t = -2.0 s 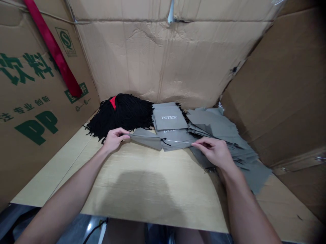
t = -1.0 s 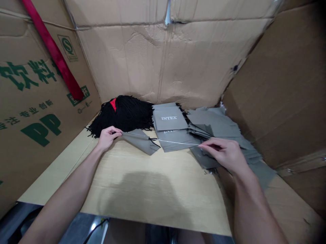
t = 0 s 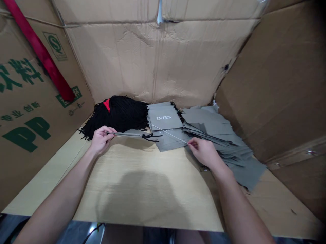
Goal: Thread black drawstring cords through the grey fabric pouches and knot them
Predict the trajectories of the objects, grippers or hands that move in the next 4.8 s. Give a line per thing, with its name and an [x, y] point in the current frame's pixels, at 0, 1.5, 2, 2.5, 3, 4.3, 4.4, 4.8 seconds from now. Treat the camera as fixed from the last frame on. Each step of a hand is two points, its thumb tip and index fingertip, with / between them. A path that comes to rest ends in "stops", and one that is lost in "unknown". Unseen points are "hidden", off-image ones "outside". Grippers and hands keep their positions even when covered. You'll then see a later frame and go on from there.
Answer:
grey fabric pouch: [131, 134] [146, 148] [146, 147] [146, 146] [146, 148] [142, 147] [142, 145] [146, 141]
thin metal threading rod: [172, 136] [180, 149] [180, 147] [181, 149] [180, 148] [176, 146] [176, 146] [169, 142]
black drawstring cord: [149, 137] [164, 162] [162, 162] [163, 159] [163, 166] [164, 160] [164, 158] [167, 151]
left hand: [115, 135]/[111, 133] [127, 149]/[121, 150] [127, 151]/[121, 151] [128, 154]/[123, 154] [129, 155]/[124, 155] [122, 153]/[121, 152] [122, 153]/[120, 151] [124, 145]/[121, 145]
right hand: [190, 145]/[188, 145] [167, 164]/[166, 163] [166, 163]/[164, 155] [164, 156]/[163, 153] [164, 162]/[163, 160] [167, 161]/[167, 161] [167, 159]/[168, 159] [170, 152]/[171, 151]

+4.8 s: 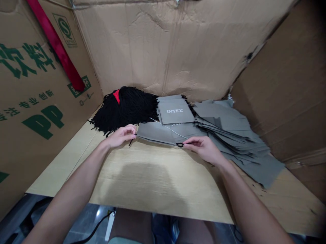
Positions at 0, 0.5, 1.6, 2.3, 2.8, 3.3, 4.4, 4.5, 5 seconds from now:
grey fabric pouch: [157, 134] [158, 133] [158, 133] [160, 136] [160, 137] [158, 142] [156, 140] stops
thin metal threading rod: [181, 136] [181, 136] [176, 136] [175, 137] [177, 138] [183, 144] stops
black drawstring cord: [180, 144] [180, 143] [155, 148] [152, 152] [153, 146] [179, 162] [179, 154] [178, 153] [179, 150]
left hand: [136, 137]/[132, 137] [136, 141]/[137, 138] [154, 147]/[151, 142] [156, 151]/[155, 150] [152, 149]/[148, 151] [141, 143]/[146, 142] [152, 155]/[155, 155] [152, 155]/[155, 155] [153, 153]/[155, 151]
right hand: [182, 146]/[182, 145] [182, 144]/[182, 143] [171, 147]/[168, 147] [169, 154]/[165, 147] [166, 156]/[166, 151] [179, 161]/[179, 159] [186, 153]/[188, 152] [186, 151]/[188, 148] [187, 146]/[189, 141]

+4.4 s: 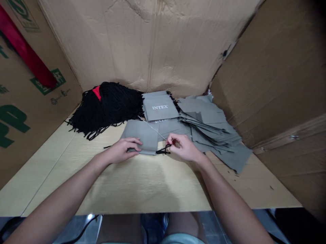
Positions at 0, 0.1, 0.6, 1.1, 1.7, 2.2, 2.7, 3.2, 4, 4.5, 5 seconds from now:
black drawstring cord: [164, 150] [163, 149] [164, 146] [163, 154] [167, 147] [164, 148] [171, 145] [183, 147] [170, 147] [186, 146] [123, 142]
left hand: [138, 154]/[141, 153] [138, 153]/[141, 153] [139, 151]/[141, 149] [137, 148]/[140, 148] [128, 147]/[135, 148] [126, 146]/[133, 147] [125, 146]/[130, 146] [129, 147]/[134, 147] [129, 150]/[128, 138] [119, 146]/[118, 146] [123, 142]/[123, 142]
right hand: [171, 148]/[173, 147] [171, 146]/[172, 143] [172, 141]/[173, 136] [160, 152]/[159, 146] [182, 147]/[174, 144] [171, 145]/[174, 149] [185, 127]/[182, 133] [154, 151]/[155, 153] [172, 141]/[170, 141] [152, 154]/[150, 150] [156, 147]/[154, 144]

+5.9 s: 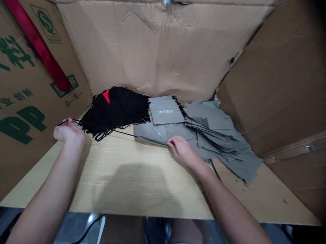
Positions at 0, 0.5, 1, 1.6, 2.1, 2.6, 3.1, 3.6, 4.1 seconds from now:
black drawstring cord: [104, 129] [133, 136] [116, 132] [124, 135] stops
black drawstring cord: hidden hidden hidden [137, 135] [130, 128] [132, 139] [135, 155] [144, 129] [148, 146]
left hand: [62, 127]/[61, 124] [132, 137]/[132, 131] [116, 121]/[113, 122] [130, 132]/[128, 127] [123, 124]/[121, 124] unknown
right hand: [169, 143]/[169, 145] [170, 142]/[169, 145] [171, 142]/[170, 145] [169, 143]/[168, 145] [170, 143]/[169, 145] [167, 148]/[166, 151] [152, 162]/[149, 152] [172, 139]/[170, 142] [158, 151]/[157, 151]

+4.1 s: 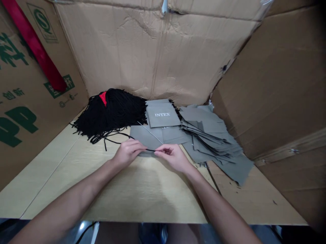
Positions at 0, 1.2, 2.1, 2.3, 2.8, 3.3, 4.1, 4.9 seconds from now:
thin metal threading rod: [161, 142] [158, 136] [158, 140] [159, 139] [159, 139] [160, 139] [147, 141] [141, 144]
black drawstring cord: [145, 149] [131, 141] [131, 141] [131, 141] [131, 141] [132, 136] [135, 135] [134, 141]
left hand: [146, 150]/[148, 150] [129, 130]/[129, 128] [130, 131]/[128, 126] [129, 130]/[129, 130] [128, 129]/[125, 130] [129, 130]/[125, 132] [138, 143]/[139, 140] [135, 156]/[137, 157]
right hand: [155, 154]/[154, 154] [171, 143]/[165, 141] [170, 144]/[164, 143] [171, 144]/[165, 143] [173, 144]/[166, 142] [173, 144]/[166, 143] [153, 146]/[140, 139] [133, 148]/[133, 146]

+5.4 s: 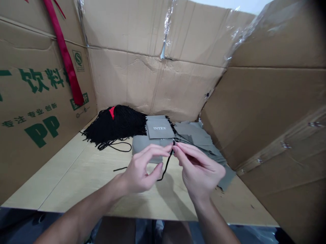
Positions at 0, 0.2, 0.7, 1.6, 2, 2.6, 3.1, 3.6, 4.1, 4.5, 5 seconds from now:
grey fabric pouch: [146, 144] [146, 144] [147, 145] [126, 171] [131, 176] stops
thin metal threading rod: [177, 144] [185, 140] [179, 135] [194, 159] [192, 162] [190, 166] [161, 160] [161, 160] [161, 161] [182, 166] [183, 167]
black drawstring cord: [162, 176] [165, 176] [160, 166] [162, 181] [163, 186] [163, 192] [164, 190] [163, 190] [163, 190] [163, 192] [160, 191]
left hand: [161, 164]/[171, 155] [162, 157]/[165, 150] [155, 155]/[158, 156] [144, 153]/[142, 151] [148, 161]/[146, 155] [147, 158]/[146, 159] [149, 159]/[149, 157] [149, 159]/[148, 157] [149, 159]/[149, 158] [150, 161]/[150, 160] [149, 160]/[147, 158]
right hand: [176, 149]/[177, 146] [185, 143]/[186, 141] [179, 136]/[176, 135] [161, 148]/[159, 148] unknown

